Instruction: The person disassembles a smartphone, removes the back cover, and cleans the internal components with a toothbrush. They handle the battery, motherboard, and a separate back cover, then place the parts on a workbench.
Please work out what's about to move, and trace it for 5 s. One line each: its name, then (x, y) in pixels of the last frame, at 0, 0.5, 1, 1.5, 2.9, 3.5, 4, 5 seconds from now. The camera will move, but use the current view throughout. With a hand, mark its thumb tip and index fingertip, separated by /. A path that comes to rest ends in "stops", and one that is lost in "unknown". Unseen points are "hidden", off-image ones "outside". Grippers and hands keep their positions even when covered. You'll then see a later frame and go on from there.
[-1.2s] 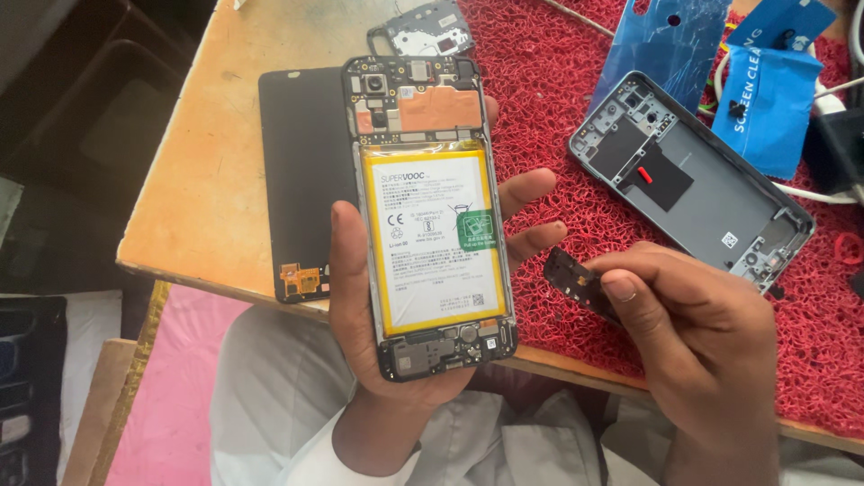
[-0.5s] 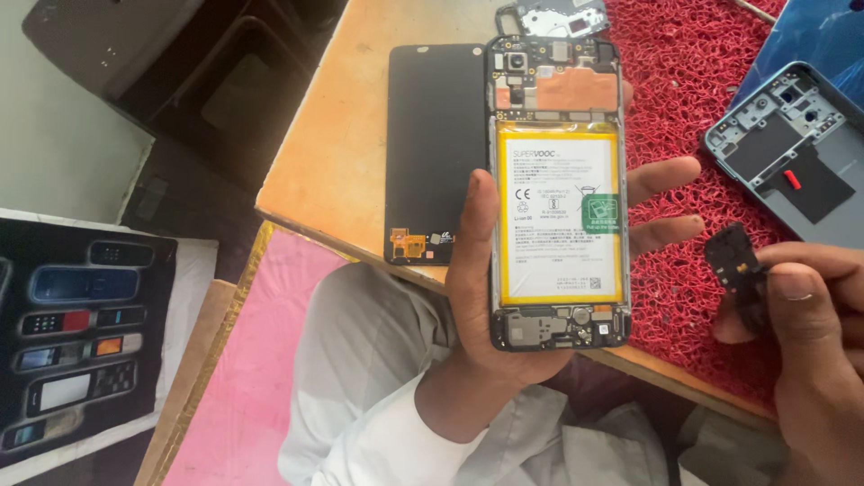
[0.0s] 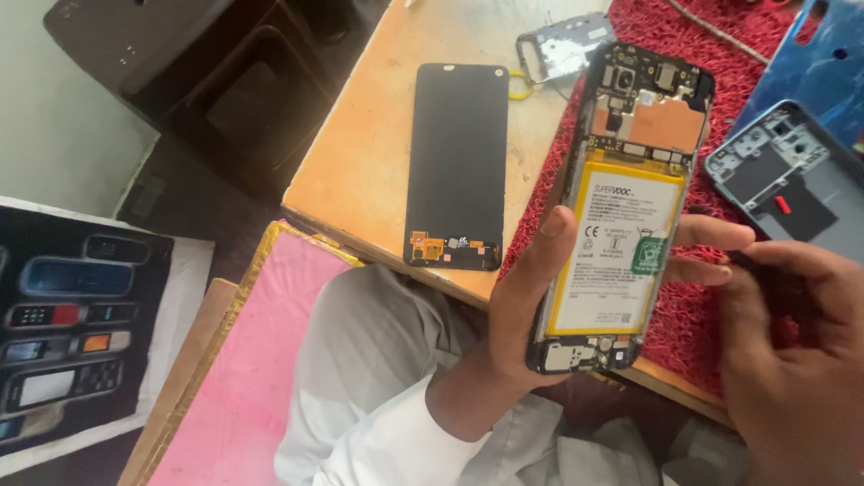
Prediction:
opened phone with exposed battery: (621, 209) (438, 188) (200, 219) (196, 204) (294, 199) (570, 210) (582, 200) (576, 196)
small black speaker module: (716, 277) (703, 264) (728, 261) stops
black display panel with orange flex cable: (458, 166) (458, 166) (481, 196) (664, 151) (464, 163) stops
turquoise phone back cover with grey interior: (797, 189) (797, 189) (797, 189) (797, 189) (797, 189) outside outside outside
left hand: (545, 200)/(661, 200) (343, 196)/(464, 108) (116, 266)/(165, 149) (105, 251)/(167, 133) (222, 237)/(274, 124) (511, 214)/(602, 130) (526, 191)/(599, 99) (522, 187)/(595, 109)
right hand: (738, 274)/(759, 261) (710, 281)/(740, 256) (472, 288)/(473, 228) (722, 190)/(763, 128) (706, 221)/(777, 133) outside outside outside

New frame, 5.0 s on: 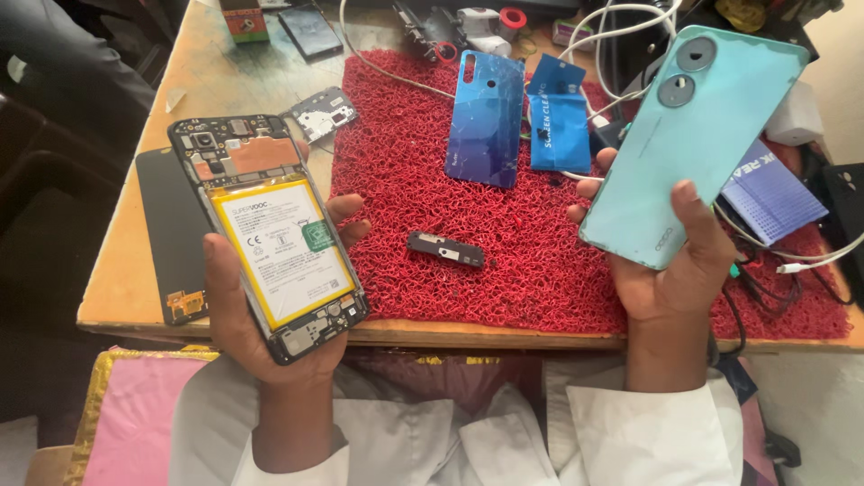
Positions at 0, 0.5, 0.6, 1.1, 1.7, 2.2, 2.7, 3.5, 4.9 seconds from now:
opened phone with exposed battery: (269, 238) (273, 238) (273, 238) (275, 240) (272, 243) (276, 241) (274, 236) (283, 231) (289, 232)
turquoise phone back cover with grey interior: (693, 146) (673, 151) (672, 151) (666, 149) (663, 138) (481, 214) (512, 183) (517, 173) (462, 204)
left hand: (199, 244)/(265, 170) (204, 244)/(276, 173) (203, 244)/(275, 174) (205, 247)/(271, 172) (202, 249)/(267, 175) (205, 246)/(274, 173) (203, 244)/(267, 174) (223, 246)/(263, 173) (229, 240)/(272, 166)
right hand: (692, 188)/(638, 149) (645, 193)/(648, 154) (643, 195)/(649, 151) (647, 191)/(641, 151) (605, 203)/(626, 135) (558, 236)/(540, 190) (551, 211)/(565, 186) (555, 206)/(568, 196) (648, 216)/(652, 185)

